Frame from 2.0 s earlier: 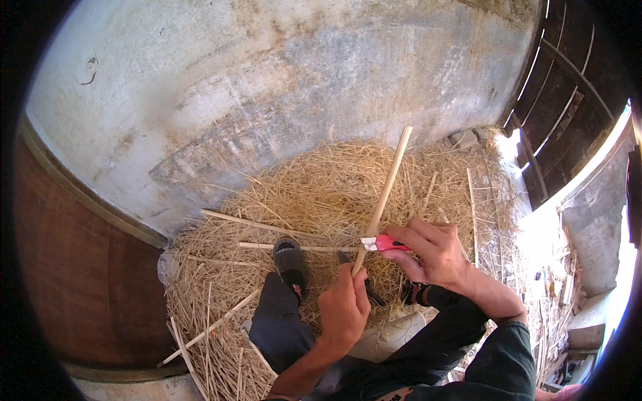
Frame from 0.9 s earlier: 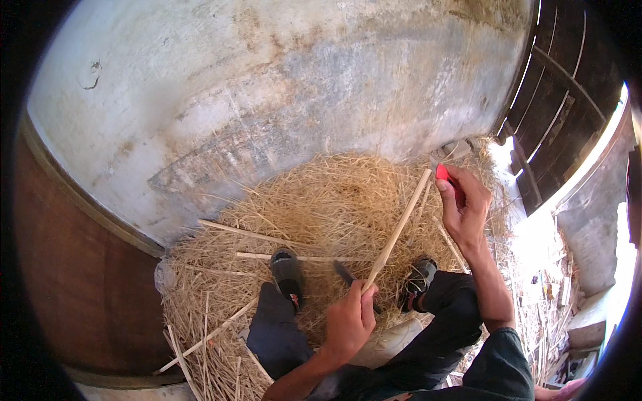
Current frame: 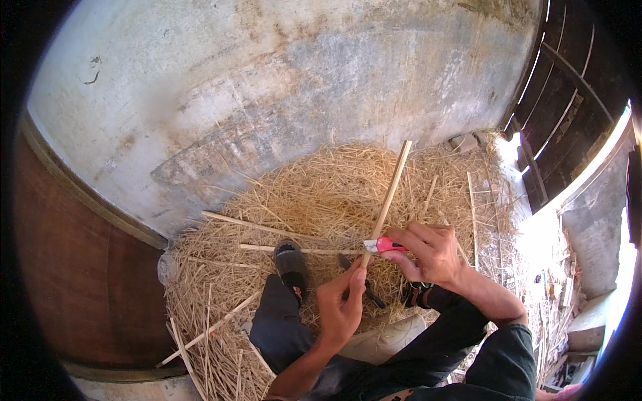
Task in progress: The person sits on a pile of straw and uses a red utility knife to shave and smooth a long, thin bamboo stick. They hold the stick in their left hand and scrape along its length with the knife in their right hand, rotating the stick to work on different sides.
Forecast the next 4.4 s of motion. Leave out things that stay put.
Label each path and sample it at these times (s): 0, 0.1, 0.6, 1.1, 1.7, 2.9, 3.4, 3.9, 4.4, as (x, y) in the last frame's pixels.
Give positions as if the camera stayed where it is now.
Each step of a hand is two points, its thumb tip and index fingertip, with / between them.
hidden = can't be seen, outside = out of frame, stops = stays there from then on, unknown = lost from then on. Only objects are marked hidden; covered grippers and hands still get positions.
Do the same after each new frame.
long thin bamboo stick: (386, 206) (387, 208) (411, 236) (394, 216) (383, 209) (179, 277) (87, 306) (280, 198) (317, 220)
red utility knife: (388, 245) (388, 245) (465, 159) (423, 219) (394, 230) (472, 211) (473, 236) (443, 247) (399, 239)
left hand: (362, 272)/(363, 258) (362, 273)/(363, 258) (373, 286)/(379, 274) (367, 279)/(373, 265) (360, 277)/(368, 265) (199, 302)/(233, 316) (105, 299)/(145, 329) (277, 234)/(254, 246) (313, 248)/(301, 254)
right hand: (386, 255)/(389, 236) (386, 256)/(390, 236) (453, 170)/(456, 161) (420, 223)/(423, 209) (399, 227)/(402, 213) (463, 203)/(462, 207) (468, 225)/(463, 232) (437, 236)/(433, 244) (385, 242)/(390, 246)

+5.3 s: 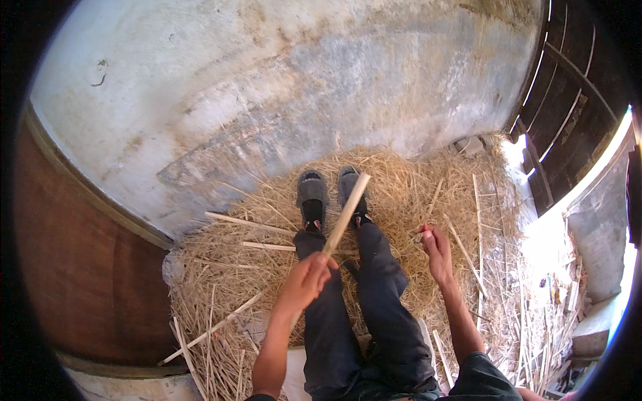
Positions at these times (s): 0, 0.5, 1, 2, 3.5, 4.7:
long thin bamboo stick: (341, 225) (381, 242) (379, 245) (370, 269) (369, 281) (377, 282)
red utility knife: (426, 232) (387, 274) (383, 276) (441, 218) (457, 203) (444, 206)
left hand: (323, 255)/(332, 269) (356, 291)/(362, 298) (354, 297)/(355, 307) (346, 315)/(352, 324) (348, 326)/(350, 325) (351, 325)/(353, 316)
right hand: (426, 232)/(419, 232) (380, 284)/(383, 263) (375, 287)/(381, 267) (434, 223)/(436, 211) (447, 209)/(449, 203) (438, 217)/(441, 210)

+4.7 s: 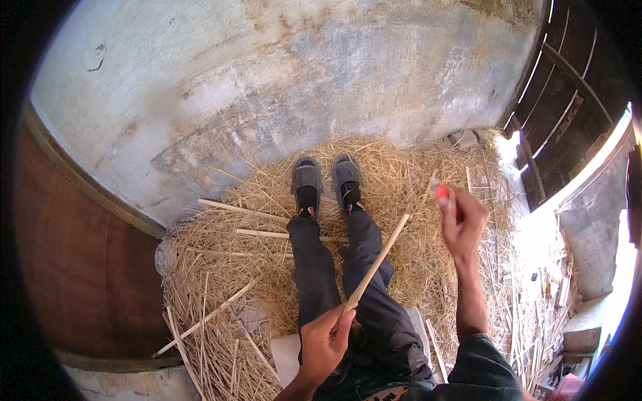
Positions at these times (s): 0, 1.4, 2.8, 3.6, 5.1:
long thin bamboo stick: (375, 266) (373, 248) stops
red utility knife: (442, 191) (385, 260) (394, 244) (406, 254) (387, 269)
left hand: (349, 309)/(351, 300) (351, 300)/(351, 309) (349, 296)/(351, 312) (348, 298)/(355, 291) (360, 284)/(356, 271)
right hand: (436, 202)/(439, 195) (378, 268)/(387, 254) (387, 251)/(394, 240) (411, 245)/(396, 248) (376, 280)/(381, 254)

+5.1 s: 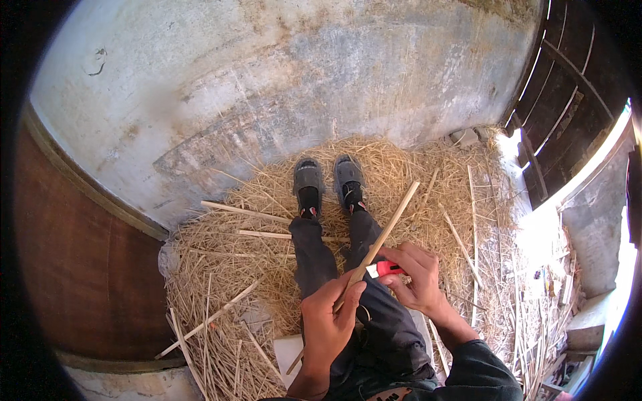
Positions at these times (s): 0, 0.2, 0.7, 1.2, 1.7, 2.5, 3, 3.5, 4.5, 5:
long thin bamboo stick: (373, 251) (374, 251) (378, 244) (374, 255) (359, 251) (372, 242) (370, 278) (371, 243) (372, 245) (369, 262)
red utility knife: (387, 268) (382, 269) (383, 267) (404, 234) (381, 269) (378, 262) (467, 179) (378, 273) (380, 264) (395, 247)
left hand: (360, 283)/(356, 271) (364, 283)/(358, 269) (363, 286)/(358, 273) (356, 300)/(354, 289) (347, 290)/(344, 275) (354, 291)/(350, 276) (349, 313)/(348, 302) (353, 293)/(358, 289) (356, 295)/(357, 293) (352, 310)/(354, 306)
right hand: (376, 279)/(381, 253) (370, 280)/(378, 257) (374, 277)/(382, 257) (410, 231)/(416, 218) (372, 277)/(380, 258) (370, 272)/(379, 253) (449, 184)/(451, 178) (369, 282)/(374, 264) (373, 273)/(382, 255) (396, 244)/(404, 232)

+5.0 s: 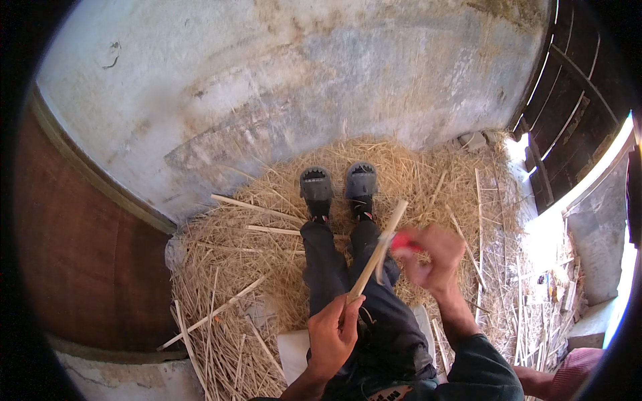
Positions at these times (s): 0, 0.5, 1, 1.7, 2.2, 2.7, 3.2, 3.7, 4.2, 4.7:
long thin bamboo stick: (375, 257) (368, 249) (375, 241) (375, 283) (368, 247) (369, 247) (376, 276) (368, 246) (368, 256) (360, 251)
red utility knife: (401, 242) (404, 247) (378, 271) (453, 182) (377, 268) (377, 264) (439, 193) (378, 264) (397, 232) (374, 266)
left hand: (357, 303)/(359, 299) (349, 296)/(358, 298) (359, 290)/(362, 297) (351, 321)/(357, 327) (351, 292)/(356, 297) (353, 296)/(354, 301) (353, 315)/(358, 320) (353, 292)/(351, 284) (352, 300)/(351, 293) (348, 292)/(344, 282)
right hand: (402, 239)/(409, 227) (394, 254)/(401, 239) (371, 279)/(378, 261) (444, 187)/(449, 180) (370, 277)/(377, 259) (369, 273)/(377, 254) (433, 198)/(441, 185) (370, 273)/(377, 256) (394, 232)/(401, 219) (365, 274)/(373, 259)

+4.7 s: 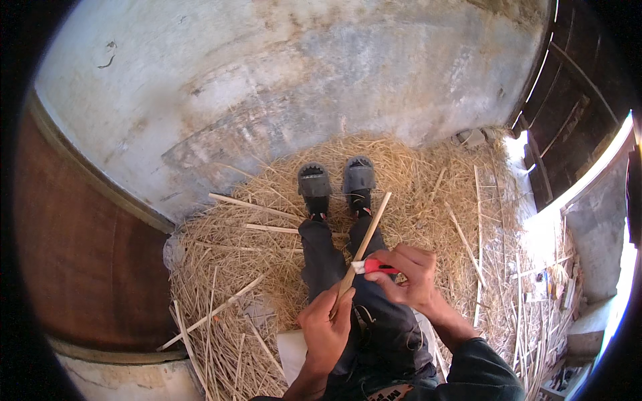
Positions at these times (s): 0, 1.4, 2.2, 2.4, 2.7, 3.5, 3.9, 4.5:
long thin bamboo stick: (361, 251) (225, 264) (320, 235) (353, 231) (388, 247) (391, 146) (387, 138) (391, 150)
red utility knife: (375, 266) (429, 224) (453, 229) (476, 225) (499, 208) (429, 230) (385, 260) (392, 241)
left hand: (349, 292)/(345, 282) (228, 297)/(254, 291) (254, 244)/(271, 212) (264, 236)/(267, 211) (307, 275)/(307, 256) (362, 266)/(370, 276) (370, 271)/(375, 276) (368, 276)/(373, 289)
right hand: (367, 274)/(375, 259) (416, 225)/(418, 215) (452, 214)/(445, 212) (480, 206)/(473, 202) (501, 188)/(493, 180) (426, 232)/(429, 218) (382, 272)/(386, 251) (387, 252)/(395, 234)

